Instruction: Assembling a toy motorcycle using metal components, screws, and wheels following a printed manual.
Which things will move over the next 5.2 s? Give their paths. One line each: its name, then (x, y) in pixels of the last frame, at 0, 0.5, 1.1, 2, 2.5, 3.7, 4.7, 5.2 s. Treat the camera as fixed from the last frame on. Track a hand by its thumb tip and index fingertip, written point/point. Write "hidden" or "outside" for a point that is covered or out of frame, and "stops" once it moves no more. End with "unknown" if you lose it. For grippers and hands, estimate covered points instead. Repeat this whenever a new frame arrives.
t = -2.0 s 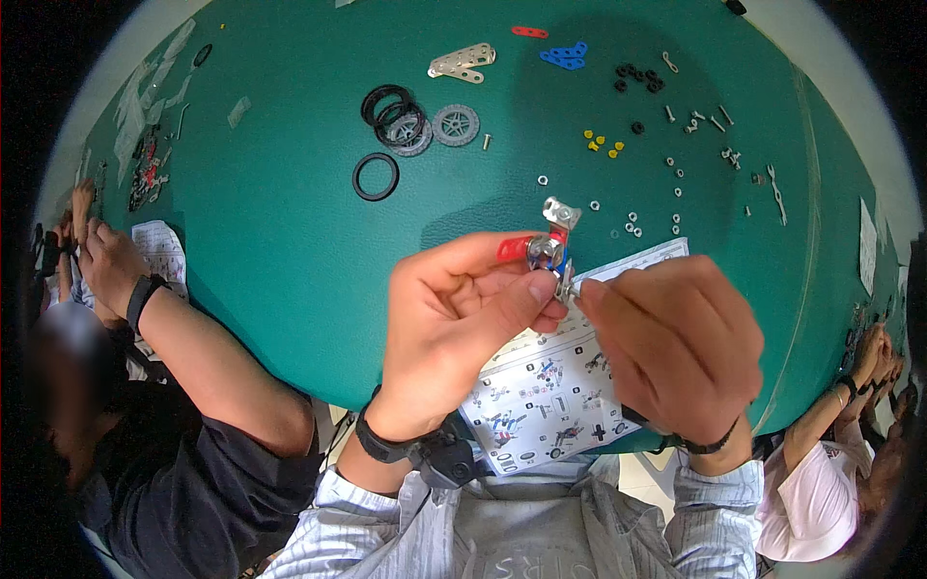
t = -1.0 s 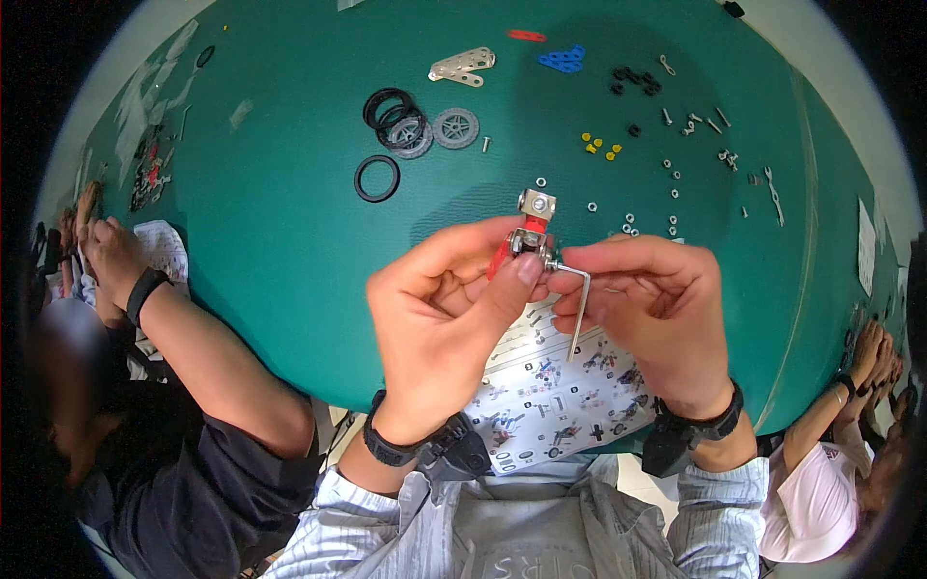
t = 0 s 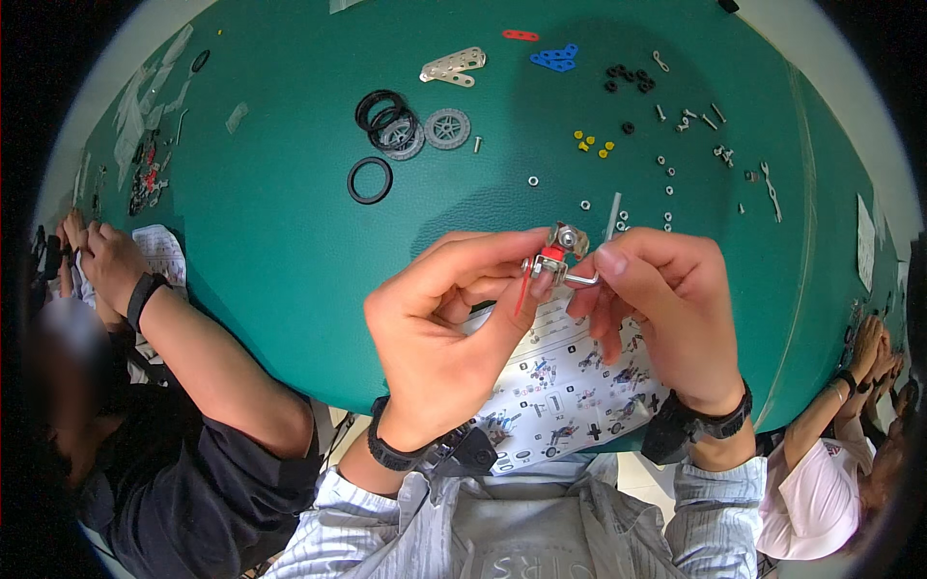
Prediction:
partly built metal toy motorcycle frame: (552, 259) (532, 248) (541, 251) (536, 238) (557, 260) (549, 259) (532, 250) (522, 240)
silver hex key: (608, 236) (590, 269) (570, 311) (582, 301) (608, 258) (582, 314) (592, 215) (542, 109)
left hand: (536, 279)/(529, 238) (523, 277)/(521, 233) (524, 280)/(518, 232) (533, 276)/(524, 227) (546, 293)/(541, 241) (526, 281)/(522, 239) (527, 285)/(521, 238) (521, 272)/(511, 227)
right hand: (593, 264)/(584, 288) (587, 282)/(596, 245) (572, 291)/(575, 285) (593, 278)/(566, 293) (579, 300)/(598, 299) (582, 279)/(572, 281) (599, 249)/(594, 245) (628, 239)/(635, 218)

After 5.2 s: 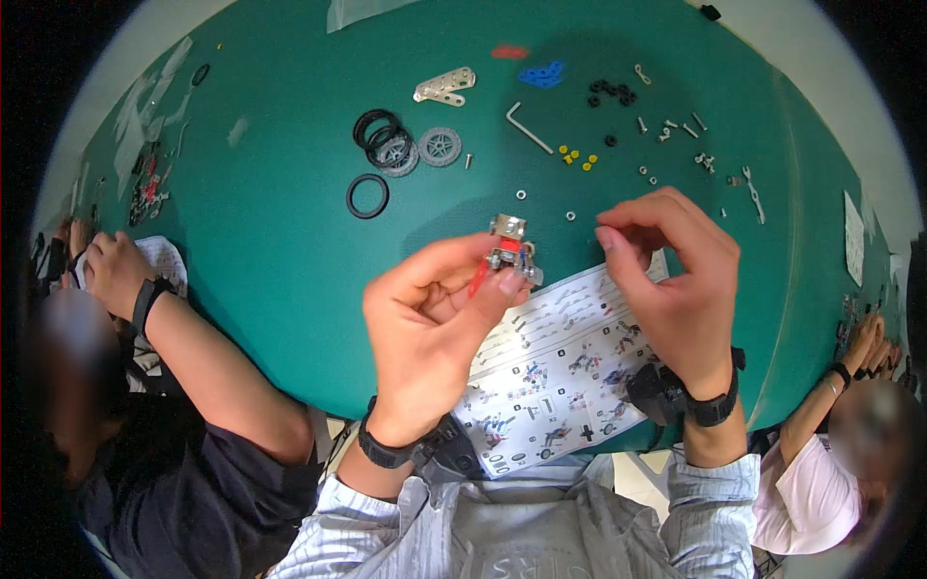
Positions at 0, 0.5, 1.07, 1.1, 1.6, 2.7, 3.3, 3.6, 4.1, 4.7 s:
partly built metal toy motorcycle frame: (508, 252) (467, 233) (486, 243) (490, 245) (502, 250) (518, 262) (517, 265) (514, 267) (531, 283) (518, 262)
silver hex key: (524, 130) (514, 116) (546, 239) (555, 244) (532, 283) (569, 280) (547, 290) (538, 301) (549, 346) (540, 346)
left hand: (508, 281)/(498, 240) (474, 262)/(461, 217) (487, 271)/(474, 220) (489, 273)/(476, 221) (499, 283)/(490, 228) (514, 295)/(519, 252) (516, 296)/(521, 256) (514, 296)/(518, 252) (508, 301)/(507, 260) (513, 292)/(510, 249)
right hand: (606, 247)/(613, 228) (536, 138)/(553, 129) (573, 255)/(575, 238) (575, 260)/(578, 242) (565, 291)/(563, 278) (592, 307)/(574, 282) (594, 314)/(579, 287) (585, 308)/(571, 285) (566, 308)/(560, 297) (567, 318)/(554, 276)

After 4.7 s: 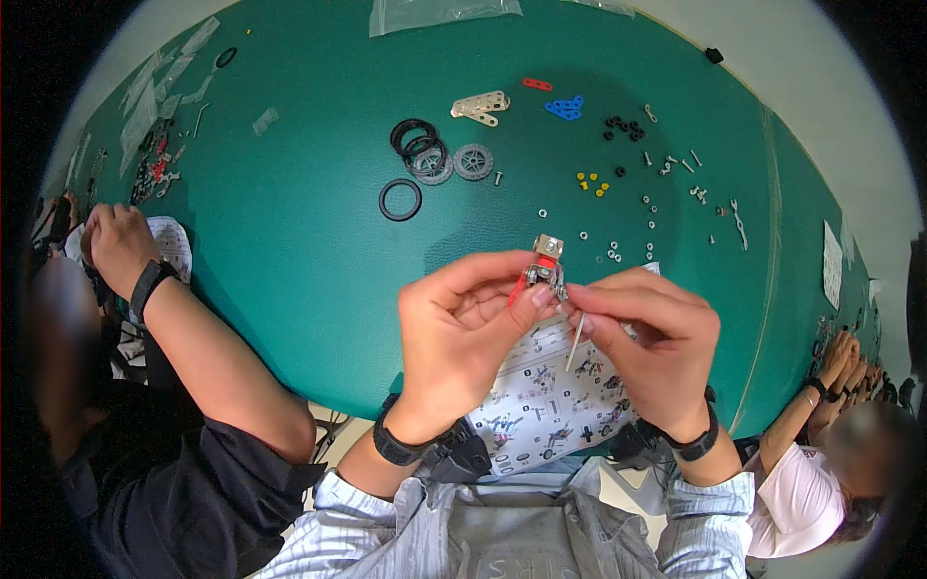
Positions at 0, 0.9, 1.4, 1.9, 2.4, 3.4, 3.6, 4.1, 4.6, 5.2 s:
partly built metal toy motorcycle frame: (545, 269) (571, 296) (544, 279) (552, 289) (570, 304) (545, 265) (533, 280) (560, 280) (561, 281) (571, 303)
silver hex key: (577, 336) (594, 256) (591, 268) (577, 311) (588, 351) hidden hidden hidden hidden hidden
left hand: (539, 295)/(537, 257) (544, 310)/(550, 282) (544, 305)/(540, 265) (549, 315)/(551, 277) (537, 318)/(555, 285) (541, 298)/(534, 253) (544, 296)/(544, 256) (558, 305)/(554, 256) (542, 295)/(541, 263) (557, 318)/(568, 292)
right hand: (585, 321)/(579, 282) (587, 284)/(582, 315) (598, 293)/(607, 284) (602, 327)/(596, 300) (583, 313)/(580, 333) (560, 313)/(573, 290) (573, 314)/(586, 291) (591, 295)/(598, 267) (608, 276)/(593, 279) (610, 287)/(610, 295)

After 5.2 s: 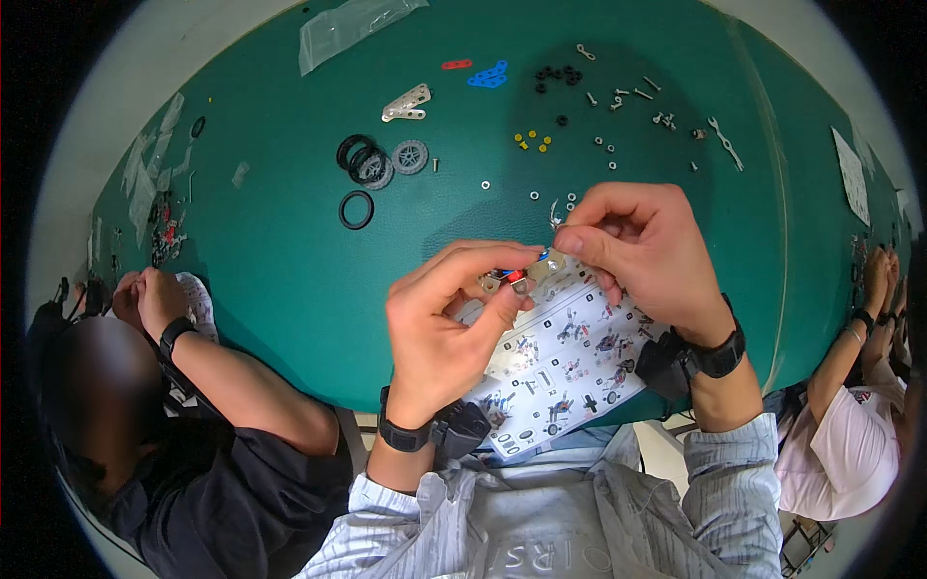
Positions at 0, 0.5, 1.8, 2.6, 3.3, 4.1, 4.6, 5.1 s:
partly built metal toy motorcycle frame: (524, 268) (513, 267) (514, 261) (523, 248) (532, 264) (529, 257) (514, 260) (516, 272)
left hand: (516, 286)/(520, 257) (507, 283)/(496, 249) (508, 279)/(488, 249) (511, 270)/(502, 230) (519, 285)/(513, 252) (520, 292)/(515, 239) (507, 275)/(505, 240) (517, 290)/(513, 257)
right hand: (560, 241)/(568, 250) (545, 266)/(545, 237) (543, 275)/(532, 223) (558, 268)/(543, 237) (565, 271)/(550, 246) (564, 274)/(545, 245) (553, 273)/(548, 230) (554, 290)/(554, 260)

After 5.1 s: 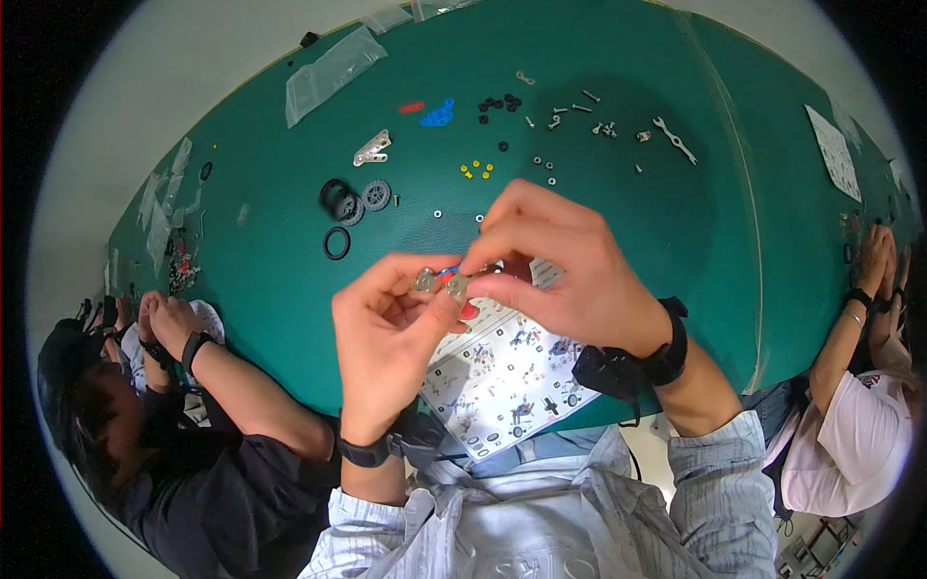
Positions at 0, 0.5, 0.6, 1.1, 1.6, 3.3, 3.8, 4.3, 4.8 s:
partly built metal toy motorcycle frame: (452, 279) (559, 202) (537, 238) (564, 246) hidden (551, 528) (556, 535) (559, 540) (530, 416)
left hand: (458, 296)/(455, 268) (429, 222)/(417, 195) (411, 294)/(411, 278) (176, 548)/(160, 487) unknown
right hand: (484, 292)/(477, 265) (565, 217)/(570, 200) (546, 258)/(546, 243) (598, 302)/(582, 282) outside outside/(551, 565) (501, 564)/(486, 547) (554, 561)/(553, 536) (527, 470)/(502, 444)

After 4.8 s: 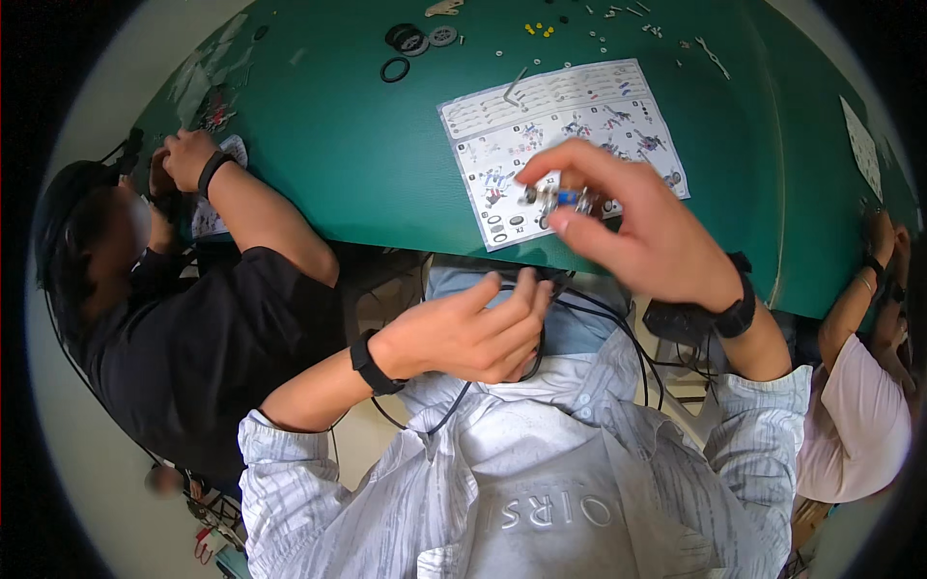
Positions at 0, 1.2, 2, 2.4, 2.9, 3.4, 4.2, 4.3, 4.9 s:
partly built metal toy motorcycle frame: (562, 201) (703, 101) (711, 106) (711, 106) (711, 106) hidden hidden hidden hidden
short red perforated strip: outside outside outside outside (517, 12) (526, 35) stops
left hand: (530, 346)/(521, 307) outside outside (476, 7)/(469, 6) (515, 11)/(504, 8) (513, 40)/(518, 30) stops
right hand: (562, 223)/(541, 184) (695, 97)/(699, 80) (671, 21)/(669, 22) (905, 314)/(897, 290) (707, 189)/(678, 161) (621, 98)/(612, 64) (624, 95)/(633, 77) (626, 94)/(638, 80) (644, 83)/(649, 80)

